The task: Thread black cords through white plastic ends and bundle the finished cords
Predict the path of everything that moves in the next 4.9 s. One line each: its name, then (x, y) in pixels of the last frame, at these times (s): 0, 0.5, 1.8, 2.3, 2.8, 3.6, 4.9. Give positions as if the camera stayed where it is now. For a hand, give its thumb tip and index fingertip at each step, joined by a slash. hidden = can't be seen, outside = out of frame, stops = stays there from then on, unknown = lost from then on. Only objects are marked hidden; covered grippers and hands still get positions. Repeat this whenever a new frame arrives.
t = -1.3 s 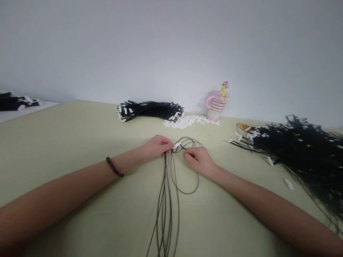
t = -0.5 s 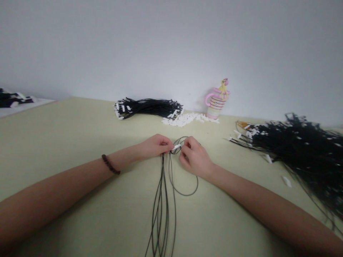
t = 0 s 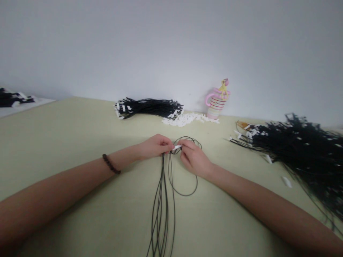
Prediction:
bunch of black cords with white plastic ends: (170, 156) (165, 140) (168, 153) stops
left hand: (176, 148)/(173, 153) (169, 128)/(166, 134) (173, 146)/(170, 152) (174, 146)/(170, 152) (173, 146)/(170, 151) (173, 142)/(171, 148) (174, 145)/(171, 150)
right hand: (182, 154)/(178, 153) (184, 149)/(182, 147) (175, 188)/(171, 181) unknown

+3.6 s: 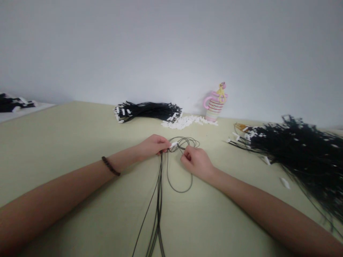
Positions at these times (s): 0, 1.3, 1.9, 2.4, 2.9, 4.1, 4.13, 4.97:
bunch of black cords with white plastic ends: (167, 153) (167, 156) (168, 158) (168, 159) (169, 160) (167, 144) (166, 143) (168, 157)
left hand: (172, 145)/(170, 151) (173, 148)/(170, 153) (174, 151)/(171, 156) (174, 152)/(171, 157) (175, 154)/(172, 159) (169, 133)/(169, 138) (168, 131)/(168, 136) (175, 152)/(171, 158)
right hand: (185, 156)/(186, 158) (185, 158)/(186, 161) (184, 158)/(185, 160) (183, 159)/(178, 159) (182, 159)/(180, 161) (186, 151)/(185, 149) (186, 149)/(185, 147) (190, 145)/(189, 138)

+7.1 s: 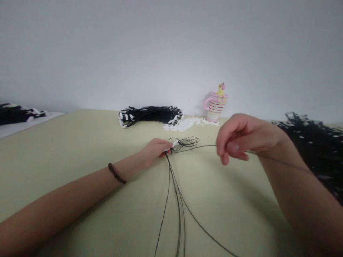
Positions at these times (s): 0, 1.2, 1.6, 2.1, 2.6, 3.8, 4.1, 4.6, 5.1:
bunch of black cords with white plastic ends: (170, 155) (170, 154) (170, 154) (170, 155) (171, 156) (171, 157) (172, 158) (172, 157) (162, 148)
left hand: (174, 144)/(173, 150) (173, 143)/(171, 149) (174, 144)/(172, 150) (174, 145)/(172, 151) (175, 146)/(173, 152) (176, 148)/(175, 152) (176, 149)/(175, 155) (175, 147)/(174, 152) (166, 137)/(166, 141)
right hand: (232, 150)/(220, 155) (183, 159)/(185, 161) (182, 160)/(185, 163) (181, 158)/(182, 159) (181, 153)/(182, 156) (181, 154)/(183, 159) (181, 155)/(183, 160) (181, 153)/(180, 157) (180, 155)/(176, 153)

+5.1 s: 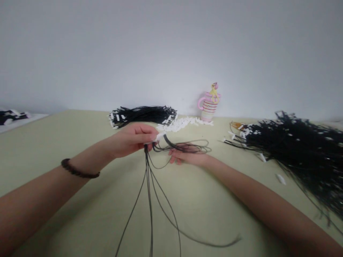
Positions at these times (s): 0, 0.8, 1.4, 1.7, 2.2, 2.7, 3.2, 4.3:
bunch of black cords with white plastic ends: (154, 149) (162, 163) (165, 162) (165, 162) (165, 162) (166, 159) (165, 157) (164, 155)
left hand: (157, 138)/(158, 142) (170, 158)/(170, 161) (170, 152)/(169, 158) (171, 152)/(170, 159) (171, 152)/(170, 160) (171, 150)/(168, 157) (169, 147)/(168, 152) (167, 144)/(166, 150)
right hand: (173, 156)/(170, 154) (165, 162)/(166, 165) (167, 164)/(165, 171) (166, 167)/(166, 171) (169, 169)/(167, 164) (218, 98)/(209, 101) (184, 134)/(182, 134) (176, 159)/(179, 162)

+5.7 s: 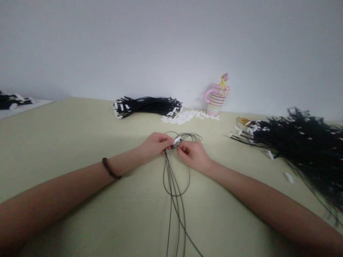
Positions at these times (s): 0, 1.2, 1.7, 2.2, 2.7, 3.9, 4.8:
bunch of black cords with white plastic ends: (171, 152) (172, 153) (172, 154) (171, 150) (162, 136) (169, 150) (169, 150)
left hand: (175, 141)/(175, 147) (176, 142)/(175, 147) (176, 144)/(176, 150) (174, 139)/(173, 146) (165, 123)/(165, 128) (174, 139)/(174, 144) (174, 139)/(173, 145)
right hand: (180, 150)/(183, 155) (179, 149)/(180, 152) (179, 150)/(179, 152) (179, 148)/(178, 150) (183, 146)/(177, 147) (167, 156)/(169, 159) (169, 158)/(165, 160)

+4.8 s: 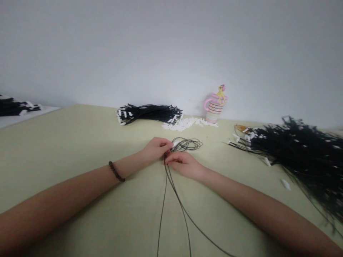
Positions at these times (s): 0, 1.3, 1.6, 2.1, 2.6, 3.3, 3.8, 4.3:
right hand: (170, 164)/(166, 166) (209, 127)/(200, 128) (236, 96)/(227, 96) (181, 151)/(180, 154) (182, 158)/(184, 164) (181, 159)/(184, 165) (181, 155)/(182, 158) (180, 155)/(181, 159)

